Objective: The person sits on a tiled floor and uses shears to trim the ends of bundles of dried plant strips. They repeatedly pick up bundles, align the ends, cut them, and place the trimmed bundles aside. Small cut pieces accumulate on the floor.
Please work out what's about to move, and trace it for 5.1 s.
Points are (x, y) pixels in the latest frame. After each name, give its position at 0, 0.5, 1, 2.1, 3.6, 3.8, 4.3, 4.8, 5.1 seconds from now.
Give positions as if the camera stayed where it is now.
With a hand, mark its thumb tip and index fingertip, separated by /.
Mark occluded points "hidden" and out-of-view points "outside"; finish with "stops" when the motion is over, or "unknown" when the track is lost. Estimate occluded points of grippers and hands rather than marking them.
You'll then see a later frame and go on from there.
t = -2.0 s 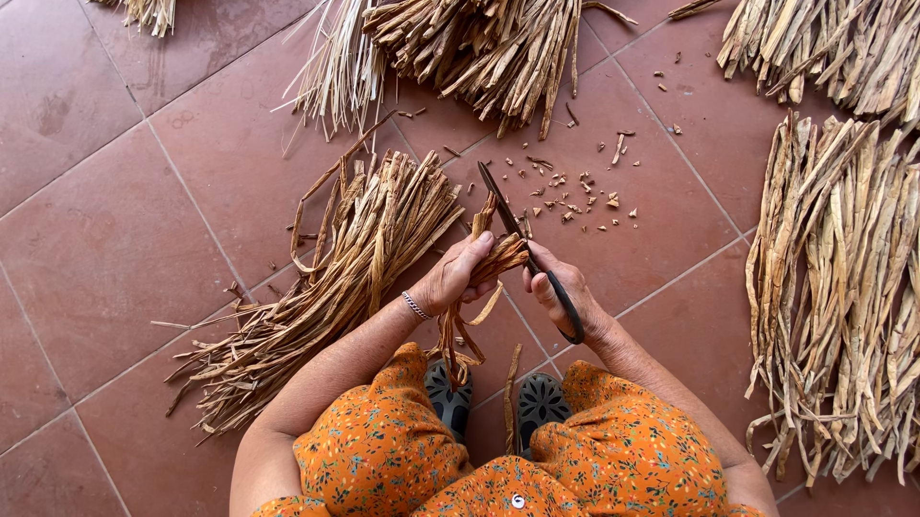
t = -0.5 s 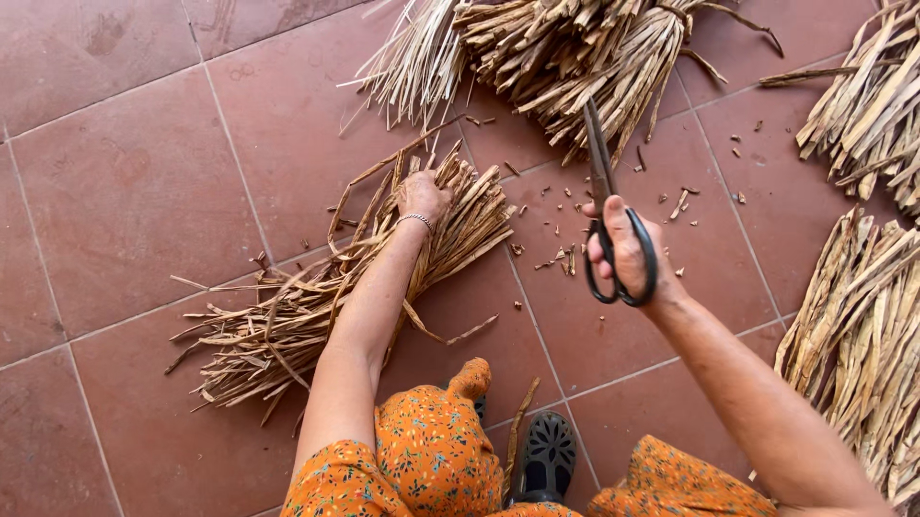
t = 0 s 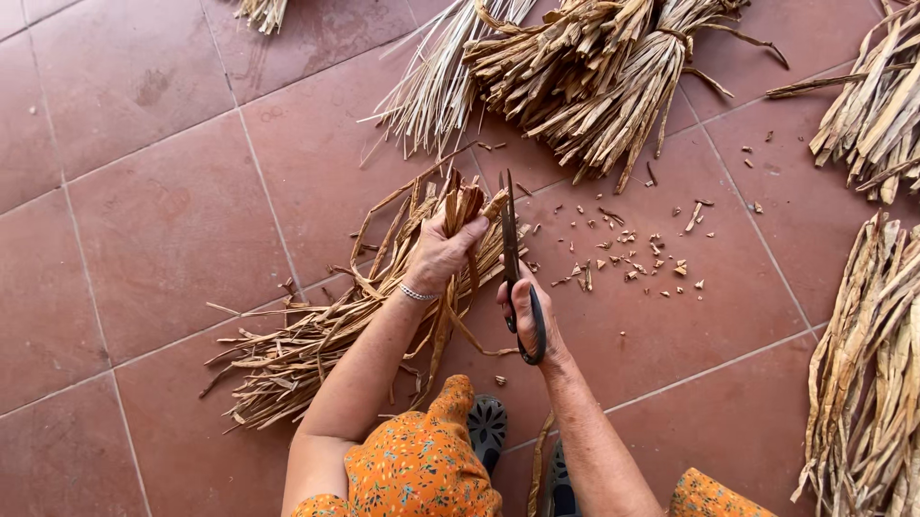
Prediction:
large black-handled shears: (515, 279) (525, 274) (528, 275) (533, 271) (569, 264) (603, 244) (592, 251) (578, 250) (579, 248)
handful of dried brown plant strips: (457, 233) (469, 241) (466, 238) (459, 241) (477, 261) (486, 276) (487, 275) stops
left hand: (480, 220)/(481, 224) (494, 234)/(496, 234) (481, 227)/(483, 240) (482, 241)/(477, 231) (491, 266)/(495, 262) (501, 286)/(506, 282) (499, 289)/(507, 282) (503, 280)/(509, 271) (503, 290)/(511, 284)
right hand: (526, 279)/(508, 253) (527, 284)/(518, 252) (531, 277)/(517, 266) (532, 275)/(534, 251) (547, 267)/(552, 244) (564, 253)/(586, 225) (562, 258)/(580, 225) (536, 268)/(562, 232) (538, 263)/(560, 229)

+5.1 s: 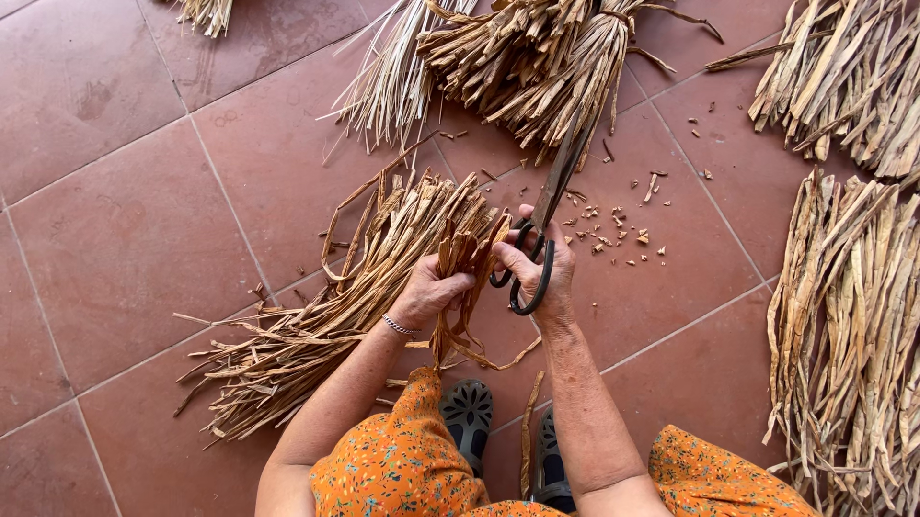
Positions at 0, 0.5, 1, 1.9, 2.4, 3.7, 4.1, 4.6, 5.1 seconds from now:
large black-handled shears: (540, 230) (522, 232) (502, 248) (478, 277) (467, 264) (468, 265) (509, 248) (503, 253) (492, 254)
handful of dried brown plant strips: (460, 266) (464, 264) (220, 266) hidden hidden hidden hidden hidden hidden
handful of dried tan plant strips: hidden hidden hidden (395, 190) (388, 213) (401, 221) (407, 209) (422, 201) (412, 220)
left hand: (471, 279)/(478, 272) (484, 276)/(490, 248) (217, 235)/(232, 231) (422, 212)/(408, 204) (413, 219)/(415, 221) (426, 229)/(430, 232) (431, 216)/(424, 207) (435, 219)/(434, 213) (436, 238)/(438, 236)
right hand: (501, 248)/(521, 212) (487, 253)/(504, 216) (477, 259)/(483, 240) (464, 280)/(470, 291) (469, 265)/(460, 252) (462, 266)/(463, 259) (506, 247)/(491, 251) (500, 249)/(491, 251) (488, 254)/(488, 238)

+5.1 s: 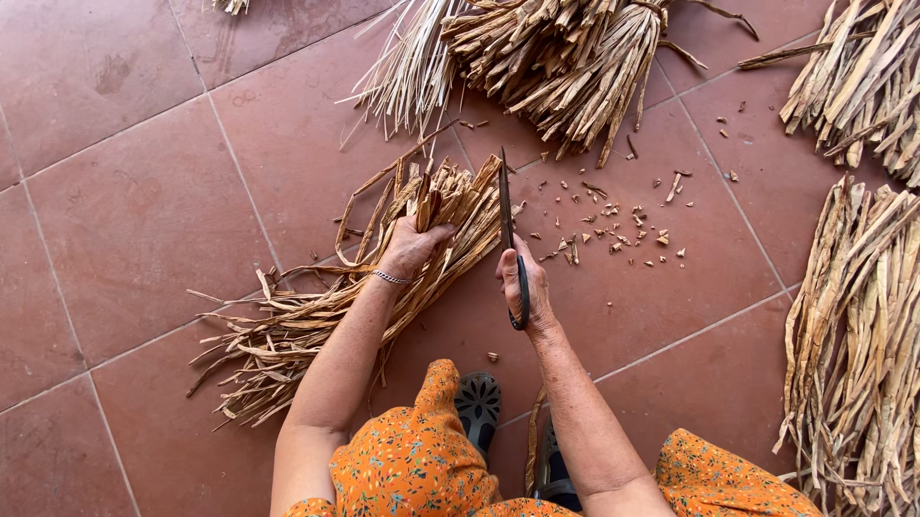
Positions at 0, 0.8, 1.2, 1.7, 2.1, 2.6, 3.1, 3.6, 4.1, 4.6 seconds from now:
large black-handled shears: (510, 248) (488, 262) (550, 242) (525, 250) (508, 253) (498, 255) (491, 260) (549, 248) (519, 256) (509, 256)
handful of dried tan plant strips: (427, 210) (437, 207) (435, 204) (437, 203) (416, 205) (418, 208) (435, 208) (442, 198) (442, 200) (434, 211)
left hand: (451, 229)/(453, 227) (459, 226)/(461, 220) (456, 226)/(440, 220) (449, 223)/(448, 225) (440, 226)/(440, 219) (439, 230)/(441, 227) (458, 219)/(458, 222) (459, 215)/(451, 207) (455, 221)/(452, 218) (454, 234)/(455, 229)
right hand: (508, 249)/(506, 232) (486, 264)/(485, 262) (550, 239)/(531, 242) (519, 250)/(511, 252) (506, 254)/(496, 249) (498, 259)/(494, 244) (485, 265)/(491, 255) (548, 246)/(531, 250) (518, 254)/(508, 255) (505, 259)/(500, 253)

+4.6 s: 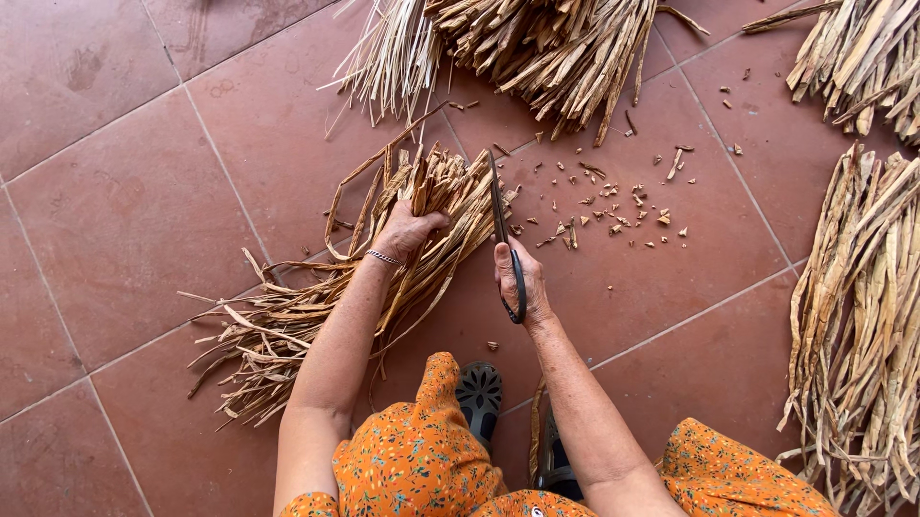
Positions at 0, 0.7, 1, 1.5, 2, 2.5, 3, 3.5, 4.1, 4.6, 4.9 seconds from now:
large black-handled shears: (503, 241) (494, 248) (539, 235) (537, 235) (489, 247) (489, 249) (501, 249) (538, 237) (505, 245) (497, 249) (519, 244)
handful of dried tan plant strips: (425, 197) (439, 195) (451, 205) (452, 219) (421, 197) (423, 200) (432, 198) (454, 210) (440, 200) (450, 203) (450, 204)
left hand: (447, 220)/(447, 215) (456, 208)/(458, 205) (467, 225)/(458, 218) (460, 230)/(460, 229) (449, 209)/(442, 211) (451, 212)/(445, 211) (453, 211)/(451, 209) (463, 224)/(449, 216) (461, 221)/(455, 212) (467, 223)/(463, 221) (460, 216)/(458, 213)
right hand: (499, 245)/(495, 237) (490, 248)/(491, 251) (536, 232)/(521, 237) (534, 232)/(518, 236) (493, 250)/(480, 256) (488, 251)/(482, 246) (508, 248)/(491, 258) (545, 234)/(524, 235) (504, 246)/(497, 239) (492, 251)/(497, 243) (522, 245)/(506, 249)

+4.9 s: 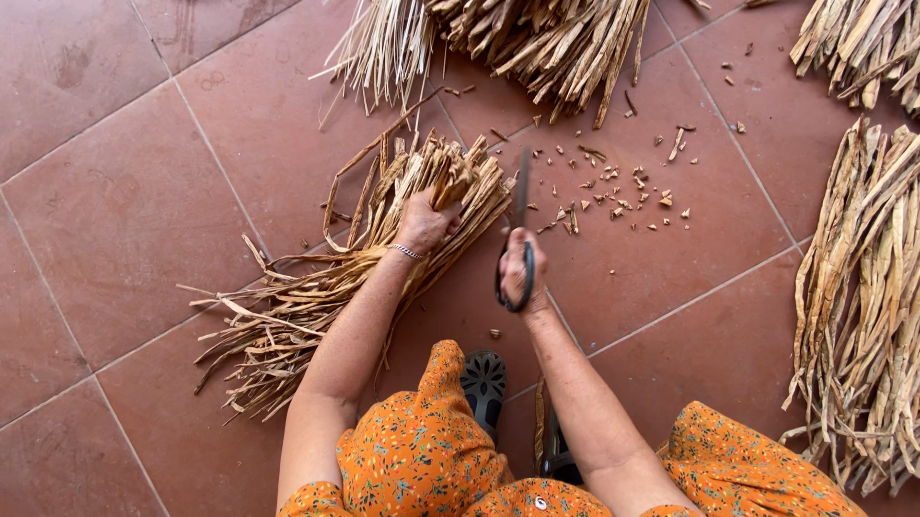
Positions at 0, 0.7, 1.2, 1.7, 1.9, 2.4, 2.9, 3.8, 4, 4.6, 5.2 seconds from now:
large black-handled shears: (517, 233) (516, 235) (508, 235) (497, 243) (515, 241) (533, 235) (520, 233) (514, 232) (512, 232) (510, 238) (536, 235)
handful of dried tan plant strips: (447, 194) (454, 193) (456, 198) (460, 195) (453, 193) (457, 194) (462, 201) (457, 204) (457, 204) (461, 193) (472, 203)
left hand: (457, 206)/(455, 203) (468, 210)/(461, 193) (475, 220)/(466, 204) (473, 211)/(469, 198) (461, 207)/(461, 203) (457, 210)/(443, 202) (461, 217)/(450, 210) (466, 227)/(460, 212) (468, 226)/(464, 208) (472, 207)/(471, 200) (477, 217)/(461, 213)
right hand: (521, 233)/(505, 237) (515, 234)/(507, 230) (505, 239)/(505, 226) (493, 247)/(498, 240) (517, 237)/(503, 241) (527, 231)/(517, 241) (516, 234)/(510, 233) (511, 234)/(508, 226) (509, 235)/(506, 227) (511, 238)/(504, 243) (531, 234)/(519, 242)

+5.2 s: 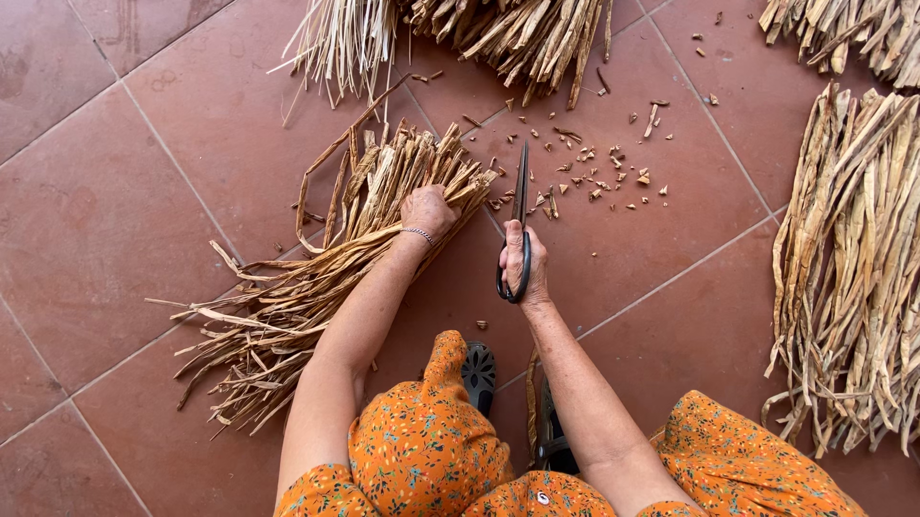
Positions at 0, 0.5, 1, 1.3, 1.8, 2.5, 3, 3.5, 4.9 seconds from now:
large black-handled shears: (519, 224) (494, 228) (491, 229) (491, 230) (541, 222) (524, 221) (492, 230) (492, 230) (528, 179)
handful of dried tan plant strips: (454, 194) (434, 179) (436, 183) (436, 182) (436, 180) (448, 193) (416, 181) (432, 188) (446, 202)
left hand: (460, 209)/(444, 205) (454, 193)/(451, 185) (457, 200)/(453, 194) (457, 203)/(453, 194) (450, 197)/(443, 188) (448, 209)/(443, 209) (434, 201)/(436, 192) (450, 209)/(449, 197) (459, 229)/(458, 215)
right hand: (514, 224)/(503, 232) (494, 231)/(492, 217) (488, 232)/(490, 219) (487, 233)/(489, 224) (541, 218)/(521, 225) (525, 220)/(511, 223) (493, 232)/(488, 218) (489, 231)/(486, 231) (494, 202)/(505, 178)

